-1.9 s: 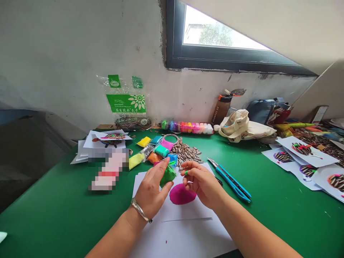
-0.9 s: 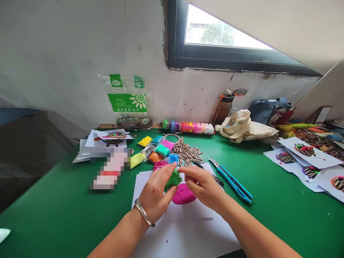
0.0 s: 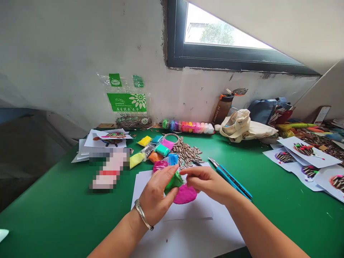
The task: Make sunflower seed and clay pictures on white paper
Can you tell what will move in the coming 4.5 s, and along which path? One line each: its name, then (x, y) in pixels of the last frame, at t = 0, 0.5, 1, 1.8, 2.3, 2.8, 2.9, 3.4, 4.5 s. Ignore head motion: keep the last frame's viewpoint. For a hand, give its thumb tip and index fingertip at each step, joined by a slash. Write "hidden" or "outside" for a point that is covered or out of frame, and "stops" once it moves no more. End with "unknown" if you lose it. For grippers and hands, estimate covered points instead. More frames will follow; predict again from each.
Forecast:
bag of green clay: (175, 181) (176, 183) (176, 184) (173, 196) (172, 203) (170, 202) (170, 203) (169, 199) (151, 167)
small piece of green clay: hidden (186, 174) hidden hidden hidden hidden hidden (180, 188) (184, 170)
left hand: (174, 187)/(180, 166) (176, 189)/(183, 167) (177, 190)/(183, 168) (179, 189)/(178, 173) (183, 194)/(184, 184) (181, 191)/(180, 180) (181, 192)/(180, 181) (180, 186)/(178, 178) (151, 158)/(147, 151)
right hand: (188, 181)/(180, 176) (187, 170)/(183, 172) (186, 177)/(182, 178) (188, 187)/(186, 194) (185, 192)/(180, 199) (183, 193)/(178, 194) (183, 192)/(179, 197) (183, 191)/(177, 190) (189, 170)/(183, 168)

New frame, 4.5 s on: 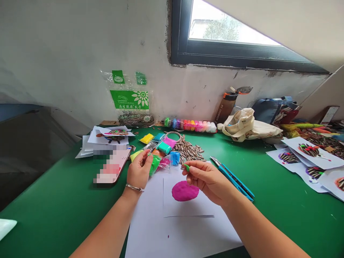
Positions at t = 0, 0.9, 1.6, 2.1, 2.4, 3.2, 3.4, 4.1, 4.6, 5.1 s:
small piece of green clay: (187, 168) hidden hidden hidden (179, 177) (176, 176) (176, 176) (171, 197) (168, 197) (170, 195)
left hand: (154, 155)/(149, 149) (183, 175)/(187, 181) (181, 175)/(184, 182) (181, 175)/(184, 181) (183, 178)/(184, 181) (178, 169)/(177, 181) (178, 172)/(178, 181) (170, 177)/(171, 174) (168, 188)/(174, 185) (169, 195)/(172, 192)
right hand: (191, 168)/(186, 165) (186, 178)/(176, 163) (180, 179)/(176, 178) (180, 179)/(176, 178) (179, 177)/(175, 177) (181, 176)/(180, 179) (181, 176)/(178, 176) (177, 191)/(174, 200) (172, 191)/(171, 195) (184, 195)/(175, 198)

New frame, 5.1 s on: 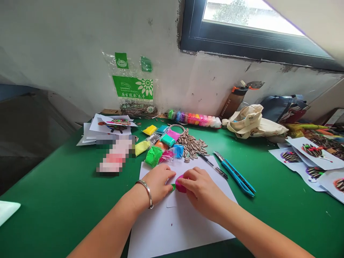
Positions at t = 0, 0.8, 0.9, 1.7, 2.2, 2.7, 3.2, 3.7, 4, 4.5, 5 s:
left hand: (172, 186)/(175, 184) (173, 182)/(177, 180) (173, 182)/(178, 179) (172, 179)/(177, 179) (173, 179)/(175, 180) (173, 178)/(178, 176) (173, 178)/(178, 176) (173, 175)/(176, 178) (173, 178)/(177, 178) (169, 178)/(177, 176) (169, 178)/(178, 175)
right hand: (187, 187)/(178, 189) (187, 194)/(174, 189) (185, 196)/(173, 189) (186, 195)/(176, 190) (182, 202)/(174, 198) (182, 202)/(175, 195) (185, 198)/(177, 192) (187, 194)/(178, 190) (187, 193)/(178, 189) (184, 194)/(175, 190) (182, 198)/(174, 193)

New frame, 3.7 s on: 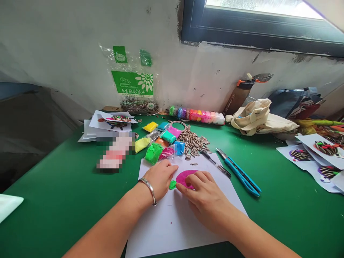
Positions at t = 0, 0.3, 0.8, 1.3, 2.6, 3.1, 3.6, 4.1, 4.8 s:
left hand: (173, 173)/(176, 176) (173, 176)/(176, 175) (169, 175)/(177, 173) (169, 175)/(178, 172) (168, 175)/(178, 173) (168, 176)/(178, 173) (169, 176)/(178, 175) (168, 176)/(177, 174) (168, 193)/(174, 192)
right hand: (187, 192)/(177, 188) (187, 191)/(178, 186) (183, 192)/(174, 187) (182, 196)/(173, 191) (182, 200)/(174, 190) (181, 201)/(176, 190) (179, 195)/(174, 183) (189, 185)/(185, 179) (181, 198)/(175, 185)

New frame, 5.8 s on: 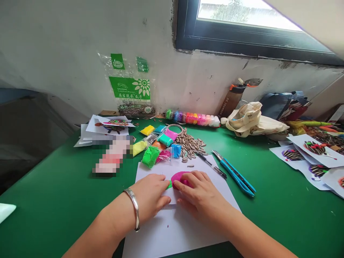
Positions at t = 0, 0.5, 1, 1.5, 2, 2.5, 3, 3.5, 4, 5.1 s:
left hand: (169, 197)/(170, 191) (167, 197)/(169, 189) (167, 199)/(169, 189) (168, 198)/(169, 190) (169, 200)/(168, 192) (168, 201)/(170, 191) (168, 200)/(168, 189) (166, 194)/(167, 180) (162, 193)/(164, 180) (164, 196)/(164, 192)
right hand: (180, 199)/(172, 185) (181, 203)/(172, 186) (182, 201)/(174, 187) (180, 202)/(173, 188) (176, 201)/(171, 185) (177, 199)/(171, 184) (176, 200)/(170, 185) (173, 196)/(169, 177) (187, 184)/(185, 165) (192, 160)/(186, 162)

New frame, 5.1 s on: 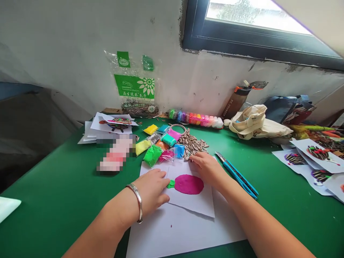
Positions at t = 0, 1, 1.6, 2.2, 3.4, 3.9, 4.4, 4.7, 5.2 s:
left hand: (168, 196)/(168, 191) (167, 197)/(166, 190) (168, 198)/(166, 189) (167, 196)/(166, 189) (170, 202)/(172, 171) stops
right hand: (195, 161)/(189, 162) (178, 176)/(176, 179) (176, 179)/(174, 183) (174, 178)/(173, 184) (176, 177)/(172, 181) (178, 177)/(175, 183) (177, 179)/(174, 184) (173, 182)/(170, 188) (172, 182)/(169, 189)

